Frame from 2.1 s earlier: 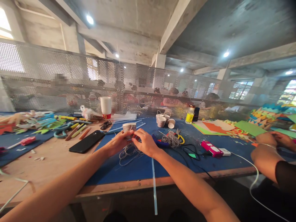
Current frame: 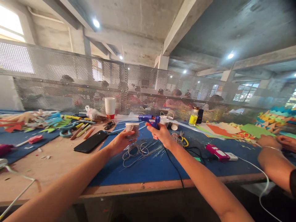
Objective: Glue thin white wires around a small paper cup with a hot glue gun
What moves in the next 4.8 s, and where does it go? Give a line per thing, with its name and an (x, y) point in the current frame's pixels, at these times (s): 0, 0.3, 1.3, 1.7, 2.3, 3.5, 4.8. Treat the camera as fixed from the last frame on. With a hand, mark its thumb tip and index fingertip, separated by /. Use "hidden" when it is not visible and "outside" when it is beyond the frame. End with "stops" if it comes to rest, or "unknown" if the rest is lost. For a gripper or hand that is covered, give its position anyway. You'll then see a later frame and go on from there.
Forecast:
blue hot glue gun with long glue stick: (152, 121) (148, 128) (150, 131) stops
right hand: (148, 127)/(147, 126) (145, 134)/(144, 133) (145, 135)/(146, 136) stops

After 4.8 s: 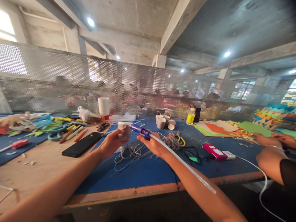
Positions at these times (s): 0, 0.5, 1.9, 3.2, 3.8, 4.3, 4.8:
blue hot glue gun with long glue stick: (142, 132) (143, 132) (143, 131) (147, 127) (145, 142) hidden hidden
right hand: (138, 137)/(142, 138) (138, 137)/(142, 138) (139, 136)/(143, 138) (147, 134)/(151, 127) (144, 138)/(143, 137) (129, 136)/(132, 137) (134, 133)/(135, 132)

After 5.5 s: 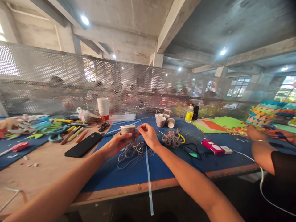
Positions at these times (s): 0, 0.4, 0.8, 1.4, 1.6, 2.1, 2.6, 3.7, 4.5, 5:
right hand: (137, 127)/(139, 129) (137, 127)/(140, 129) (136, 127)/(140, 130) (137, 127)/(140, 130) (137, 127)/(140, 130) (137, 128)/(139, 130) (136, 129)/(139, 131) (135, 131)/(136, 129) (133, 135)/(130, 132) (156, 145)/(155, 140)

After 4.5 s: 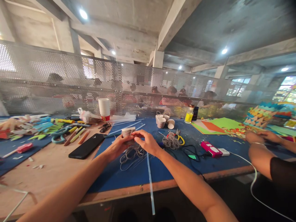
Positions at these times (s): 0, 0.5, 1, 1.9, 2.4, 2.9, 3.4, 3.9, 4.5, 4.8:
blue hot glue gun with long glue stick: (150, 144) (150, 143) (149, 136) stops
right hand: (135, 138)/(132, 135) (157, 147)/(156, 141) (152, 141)/(151, 135) (147, 143)/(151, 144) (147, 143)/(151, 144) stops

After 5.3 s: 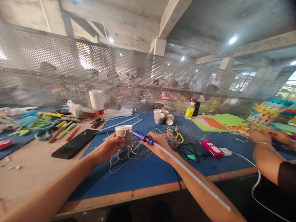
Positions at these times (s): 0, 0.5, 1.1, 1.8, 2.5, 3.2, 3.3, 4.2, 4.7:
blue hot glue gun with long glue stick: (144, 138) (144, 138) (145, 137) (145, 137) (145, 136) (147, 132) (146, 137) hidden hidden
right hand: (141, 142)/(148, 142) (141, 142)/(149, 142) (142, 141)/(149, 142) (142, 141)/(150, 141) (143, 140)/(150, 141) (150, 140)/(151, 133) (151, 143)/(151, 136) (123, 141)/(131, 135) (132, 138)/(133, 137)

